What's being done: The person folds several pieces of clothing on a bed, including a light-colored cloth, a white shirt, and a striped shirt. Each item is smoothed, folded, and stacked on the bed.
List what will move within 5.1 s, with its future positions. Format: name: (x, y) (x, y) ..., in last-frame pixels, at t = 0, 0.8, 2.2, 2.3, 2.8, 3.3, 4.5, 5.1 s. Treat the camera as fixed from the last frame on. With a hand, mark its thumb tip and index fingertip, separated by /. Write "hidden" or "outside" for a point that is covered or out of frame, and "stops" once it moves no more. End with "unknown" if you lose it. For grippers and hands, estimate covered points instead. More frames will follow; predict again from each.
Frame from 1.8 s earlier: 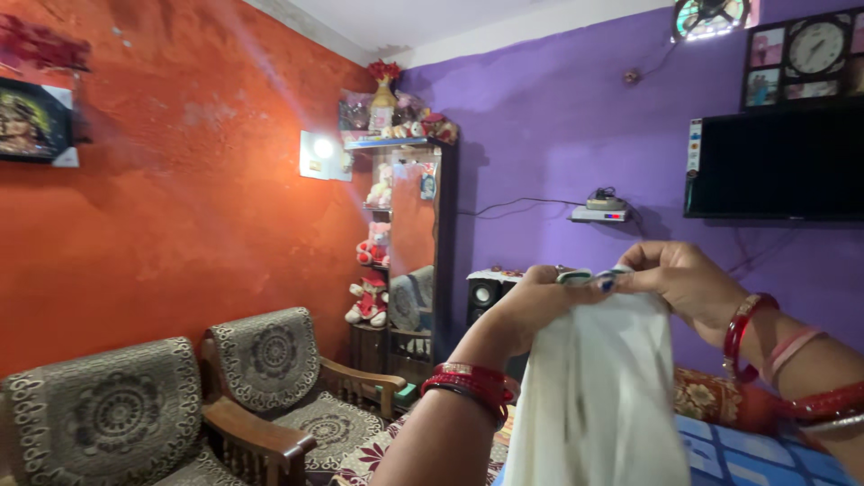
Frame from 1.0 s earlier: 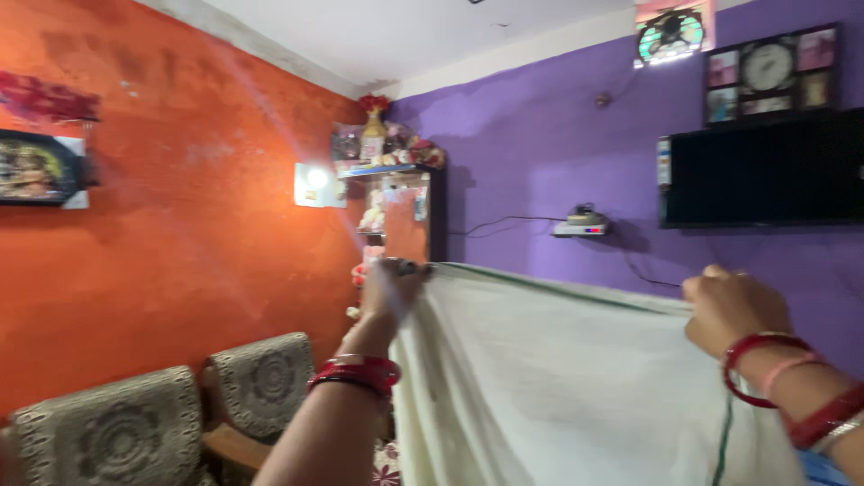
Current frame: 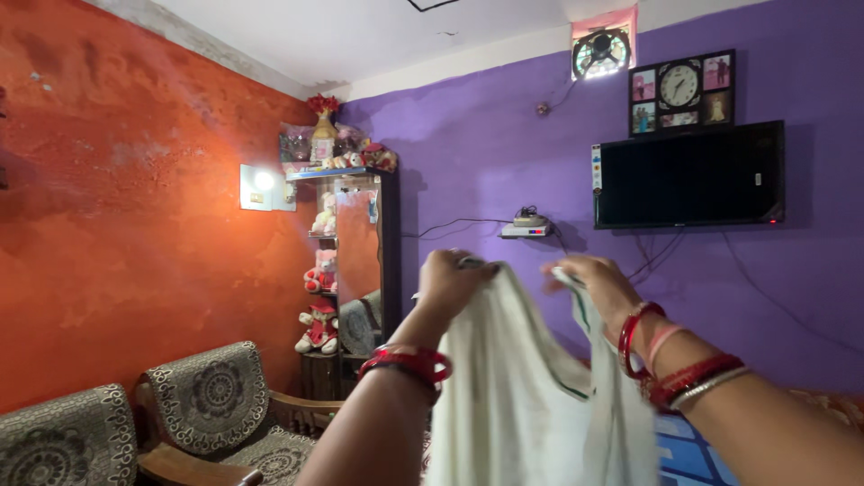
white cloth with green border stripe: (533, 398) (604, 355) (591, 358) (594, 353) (562, 378) (599, 374) (692, 383) (669, 381)
left hand: (492, 271)/(482, 271) (494, 280)/(506, 283) (538, 303)/(542, 303) (518, 325)/(523, 328) (531, 308)/(540, 300) (494, 340)/(504, 334) (533, 287)/(523, 292) (618, 324)/(612, 322)
right hand: (557, 270)/(544, 273) (613, 215)/(610, 234) (587, 270)/(606, 285) (613, 250)/(646, 271) (534, 331)/(542, 316) (674, 268)/(692, 281) (733, 263)/(755, 309) (620, 287)/(658, 290)

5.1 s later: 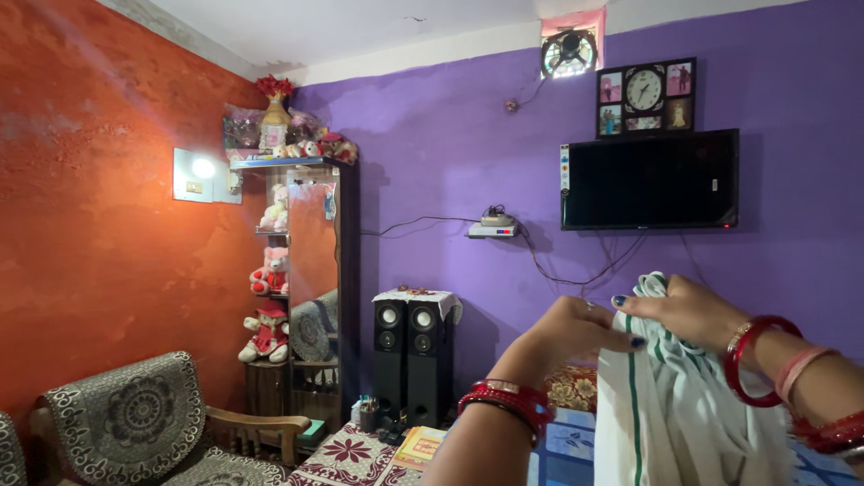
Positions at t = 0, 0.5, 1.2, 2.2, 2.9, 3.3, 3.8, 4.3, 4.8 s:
white cloth with green border stripe: (682, 405) (668, 417) (682, 437) outside (685, 474) (668, 445) (675, 380) (659, 355) (687, 366)
left hand: (631, 345)/(621, 341) (628, 315)/(637, 317) (558, 336)/(554, 330) (607, 343)/(598, 329) (561, 341)/(555, 331) (545, 328)/(547, 319) (546, 260)/(560, 257) (560, 210)/(559, 197) (691, 231)/(701, 215)
right hand: (625, 303)/(659, 306) (640, 324)/(658, 334) (676, 317)/(712, 328) (639, 384)/(612, 349) (663, 313)/(688, 327) (663, 329)/(678, 337) (665, 265)/(689, 280) (637, 205)/(681, 216) (654, 194)/(666, 214)

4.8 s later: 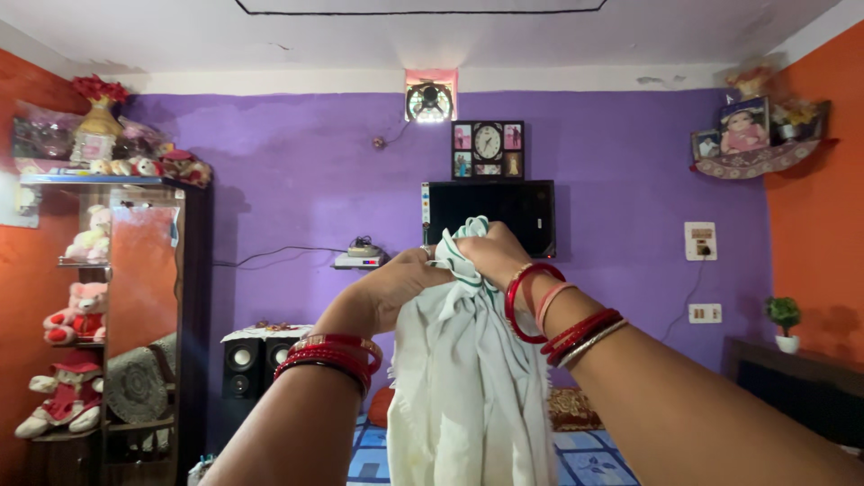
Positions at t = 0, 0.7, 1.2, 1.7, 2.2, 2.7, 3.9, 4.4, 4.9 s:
white cloth with green border stripe: (468, 378) (433, 394) (370, 407) (324, 417) (327, 428) (310, 434) (336, 464) (352, 456) (364, 464)
left hand: (464, 274)/(474, 262) (411, 297)/(412, 293) (337, 320)/(347, 306) (307, 337)/(318, 326) (311, 345)/(321, 335) (295, 345)/(303, 338) (290, 331)/(284, 327) (334, 341)/(344, 335) (369, 353)/(374, 348)
right hand: (447, 245)/(458, 260) (456, 271)/(448, 276) (402, 307)/(392, 302) (375, 312)/(357, 313) (355, 330)/(342, 323) (336, 327)/(331, 325) (375, 332)/(366, 324) (371, 325)/(370, 323) (383, 328)/(377, 339)

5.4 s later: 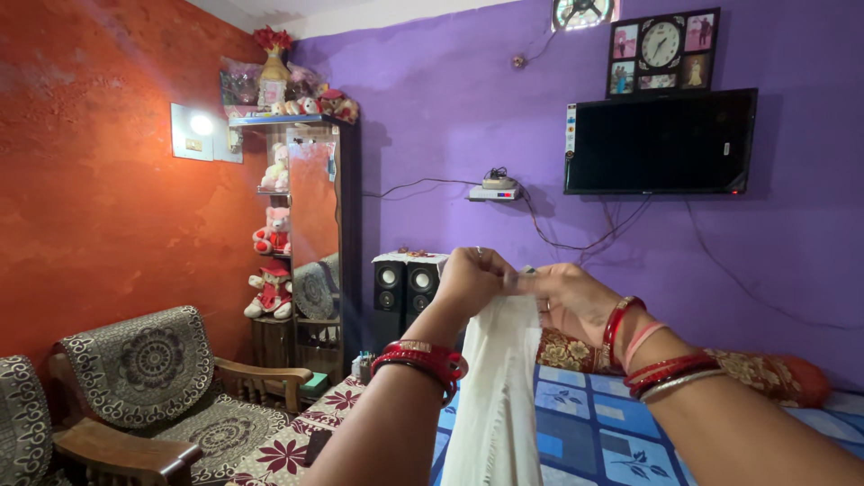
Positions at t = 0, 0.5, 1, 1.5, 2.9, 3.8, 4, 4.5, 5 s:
white cloth with green border stripe: (497, 392) (521, 379) (537, 367) (539, 330) (567, 333) (632, 327) (637, 323) (679, 337) (643, 330)
left hand: (515, 282)/(510, 280) (521, 289)/(520, 287) (521, 298)/(509, 297) (509, 268)/(507, 294) (583, 324)/(560, 329) (644, 317)/(613, 325) (671, 328)/(628, 329) (548, 314)/(547, 313) (470, 255)/(470, 247)
right hand: (515, 279)/(506, 289) (536, 255)/(527, 255) (557, 245)/(554, 246) (641, 182)/(634, 184) (573, 162)/(572, 162) (623, 112)/(619, 117) (613, 108)/(613, 108) (745, 113)/(735, 120) (833, 168)/(831, 177)

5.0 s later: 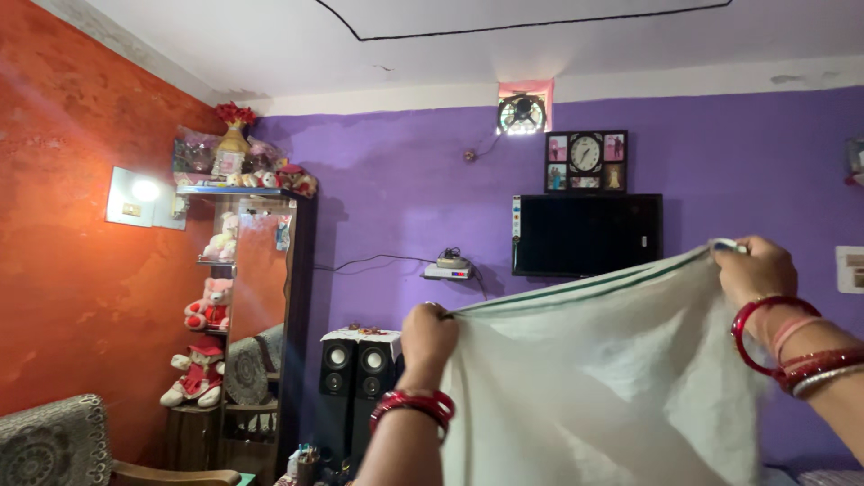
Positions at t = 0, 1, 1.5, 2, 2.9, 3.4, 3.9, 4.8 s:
white cloth with green border stripe: (601, 385) outside outside outside (605, 374) (566, 389) (568, 399) (567, 467)
left hand: (448, 320)/(446, 313) (588, 394)/(583, 396) (578, 474)/(571, 474) (553, 427)/(548, 426) (490, 367)/(467, 367) (415, 373)/(398, 361) (376, 356)/(373, 351) (416, 367)/(413, 367)
right hand: (719, 252)/(718, 258) (598, 408)/(601, 407) (628, 437)/(628, 436) (643, 353)/(646, 357) (695, 218)/(678, 222) (673, 245)/(673, 249) (650, 270)/(654, 276) (595, 326)/(607, 337)

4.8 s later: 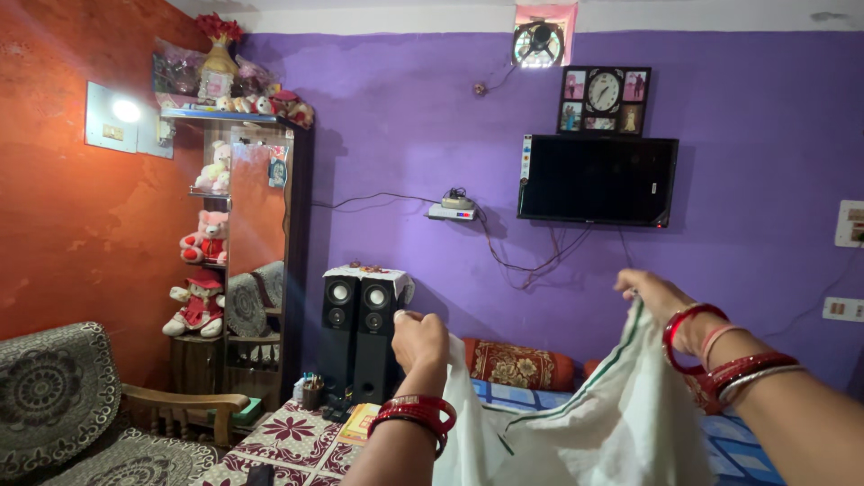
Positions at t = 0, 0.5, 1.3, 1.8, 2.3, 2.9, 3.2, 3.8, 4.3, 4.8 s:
white cloth with green border stripe: (581, 432) (558, 452) (514, 481) outside outside outside outside outside outside outside
left hand: (427, 322)/(423, 322) (454, 306)/(455, 300) (404, 325)/(396, 327) (490, 331)/(487, 328) (485, 378)/(480, 384) (240, 366)/(224, 362) (249, 421)/(257, 405) outside outside/(702, 485) (675, 398)/(709, 353)
right hand: (621, 290)/(629, 303) (650, 323)/(621, 309) (662, 355)/(648, 349) (751, 396)/(736, 387) outside outside outside outside outside/(836, 482) outside

